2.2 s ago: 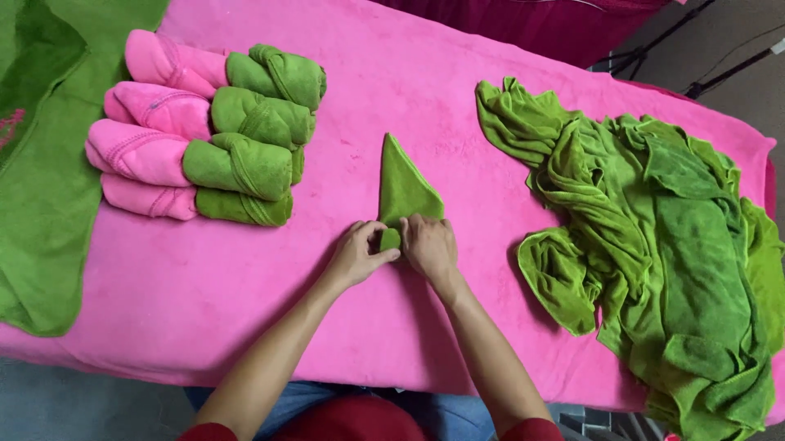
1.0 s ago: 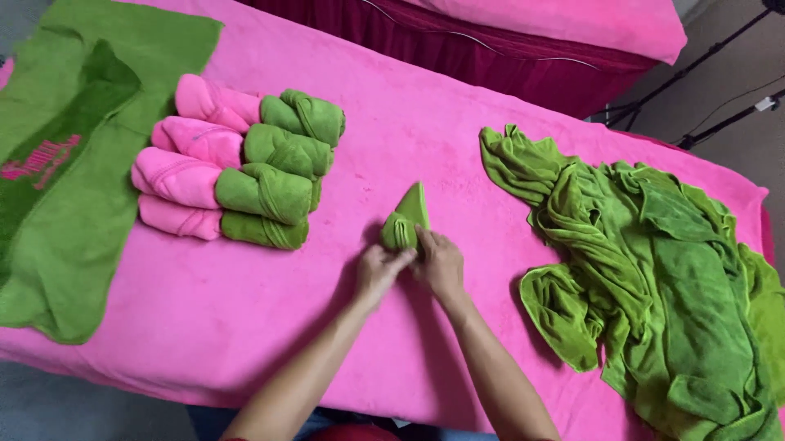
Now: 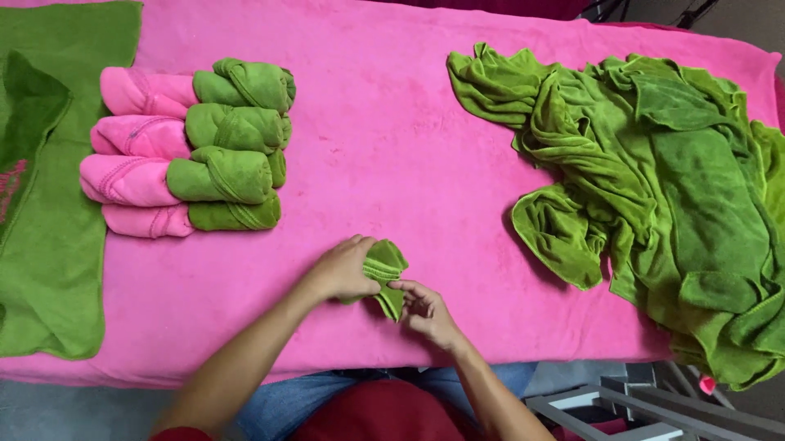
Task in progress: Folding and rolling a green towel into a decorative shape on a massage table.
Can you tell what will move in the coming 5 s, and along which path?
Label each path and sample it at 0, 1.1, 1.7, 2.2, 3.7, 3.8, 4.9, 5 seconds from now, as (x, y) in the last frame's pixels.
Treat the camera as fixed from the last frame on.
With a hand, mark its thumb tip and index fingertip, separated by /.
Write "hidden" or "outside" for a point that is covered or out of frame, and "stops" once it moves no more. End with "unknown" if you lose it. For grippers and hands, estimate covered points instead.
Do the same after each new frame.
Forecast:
left hand: (375, 289)/(379, 247) (386, 308)/(383, 299) (378, 284)/(377, 291) (386, 322)/(388, 284) (381, 305)/(372, 283) (384, 309)/(374, 289) (383, 285)/(360, 235) (386, 295)/(368, 236)
right hand: (400, 323)/(391, 286) (394, 306)/(386, 302) (380, 305)/(388, 280) (374, 303)/(382, 293) (387, 288)/(387, 279) (372, 303)/(383, 287) (385, 293)/(385, 243) (386, 285)/(385, 243)

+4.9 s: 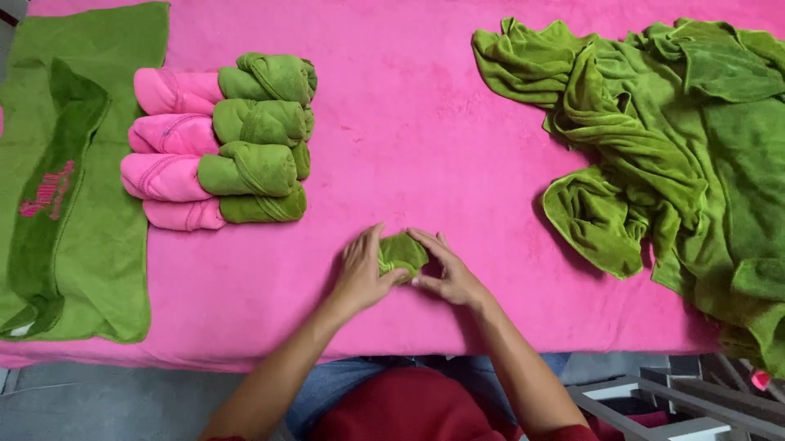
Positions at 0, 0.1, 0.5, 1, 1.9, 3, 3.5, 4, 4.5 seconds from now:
green towel: (401, 255) (403, 256) (404, 259) (398, 253) (400, 262) (254, 240) (275, 234) (256, 249) (256, 249)
green towel: (594, 120) (594, 120) (594, 120) (594, 120) (594, 120) (594, 120) (594, 120) (671, 103) (407, 274)
left hand: (408, 274)/(384, 224) (411, 284)/(392, 225) (412, 279)/(387, 236) (406, 290)/(399, 226) (397, 275)/(398, 229) (303, 248)/(249, 223) (302, 242)/(250, 227) (312, 261)/(245, 253) (411, 266)/(435, 267)
right hand: (411, 282)/(410, 232) (411, 274)/(409, 232) (405, 293)/(415, 236) (415, 260)/(408, 223) (408, 234)/(405, 231) (418, 250)/(412, 243) (637, 202)/(640, 188) outside (442, 423)/(423, 416)

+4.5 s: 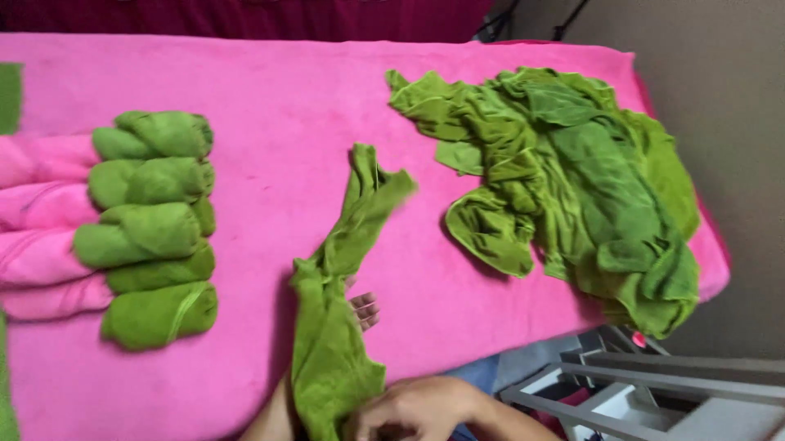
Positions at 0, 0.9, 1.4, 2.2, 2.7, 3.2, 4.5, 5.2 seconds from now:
green towel: (331, 312) (383, 323) (364, 344) (342, 343) (368, 289) (359, 200) (353, 318) (352, 312)
left hand: (334, 303)/(358, 300) (361, 314)/(395, 330) (308, 334)/(352, 296) (307, 332)/(312, 314) (198, 202)/(197, 201) (214, 251)/(213, 269) (261, 252)/(264, 250) (301, 229)/(298, 231)
right hand: outside (402, 333)/(392, 319) (408, 320)/(401, 303) (400, 335)/(406, 341) (486, 216)/(481, 185) (528, 275)/(520, 266) (433, 270)/(426, 258) (401, 247)/(407, 245)

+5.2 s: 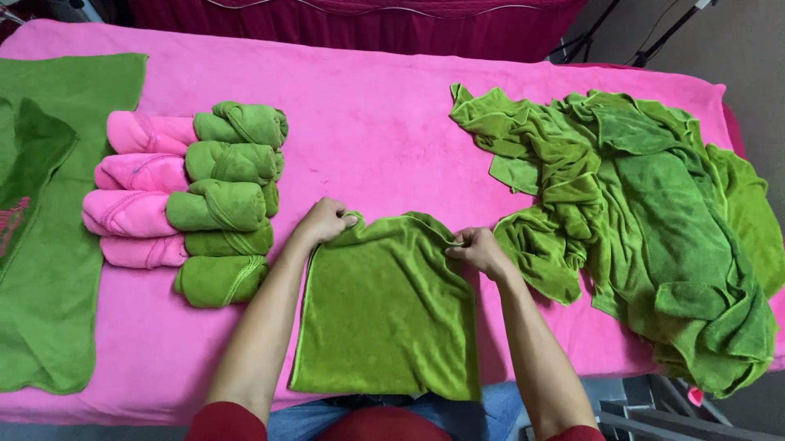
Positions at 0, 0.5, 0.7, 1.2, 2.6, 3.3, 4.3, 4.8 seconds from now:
green towel: (388, 309) (405, 244) (418, 211) (432, 278) (391, 244) stops
left hand: (352, 223)/(349, 224) (293, 165)/(282, 155) (262, 162)/(238, 145) (245, 229)/(220, 198) (306, 334)/(310, 336) (376, 281)/(352, 247) (395, 206)/(389, 181) (358, 180)/(340, 153)
right hand: (445, 254)/(451, 253) (568, 228)/(562, 218) (591, 229)/(597, 211) (651, 263)/(670, 247) (480, 320)/(478, 321) (427, 272)/(437, 247) (393, 199)/(391, 178) (425, 178)/(438, 155)

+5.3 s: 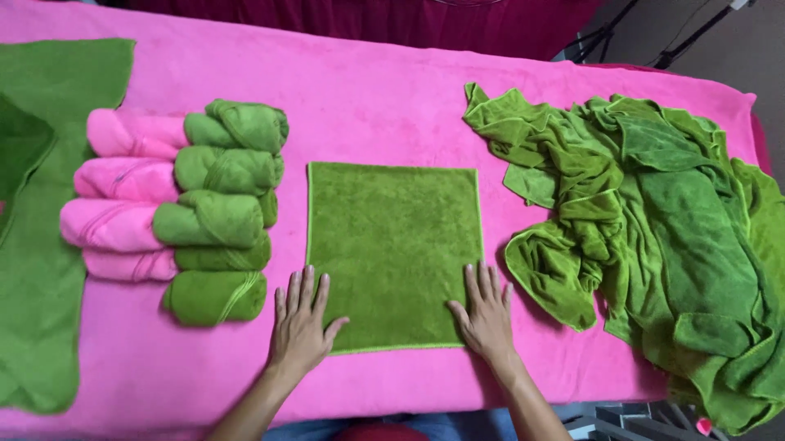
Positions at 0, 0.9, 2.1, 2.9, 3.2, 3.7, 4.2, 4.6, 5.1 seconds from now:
green towel: (394, 257) (397, 263) (432, 224) (419, 216) (419, 216) (419, 216) (428, 224) (432, 225) (428, 272)
left hand: (347, 319)/(325, 274) (314, 332)/(303, 321) (325, 171)/(322, 172) (401, 214)/(383, 186) (359, 185)/(340, 160) (386, 207)/(373, 178) (354, 178)/(312, 176) (345, 176)/(336, 177) (328, 247)/(288, 227)
right hand: (449, 303)/(468, 265) (314, 358)/(326, 343) (470, 180)/(469, 186) (416, 211)/(433, 187) (432, 196)/(452, 172) (435, 298)/(458, 261) (479, 307)/(501, 299) (485, 311)/(490, 323) (510, 364)/(514, 378)

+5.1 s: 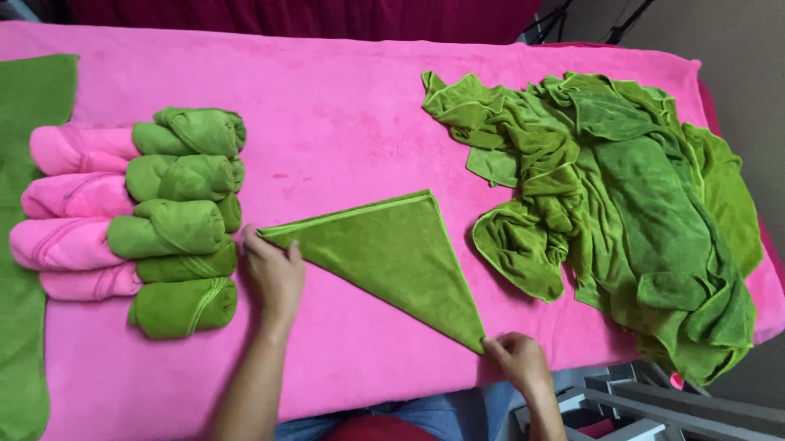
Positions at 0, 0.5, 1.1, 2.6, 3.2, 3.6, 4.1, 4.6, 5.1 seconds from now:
green towel: (392, 257) (381, 252) (381, 252) (393, 256) (373, 262) (383, 267) stops
left hand: (293, 243)/(249, 227) (360, 258)/(338, 228) (342, 260)/(310, 221) (336, 261)/(297, 222) (403, 225)/(395, 225) (397, 266)/(365, 229) (396, 271)/(378, 225) (381, 224)/(358, 208) (390, 277)/(397, 234)
right hand: (485, 340)/(490, 352) (368, 239)/(377, 210) (407, 295)/(424, 259) (419, 211)/(426, 201) (402, 261)/(396, 252) (440, 266)/(431, 266) (444, 276)/(435, 268) (446, 269)/(436, 264) (396, 268)/(398, 240)

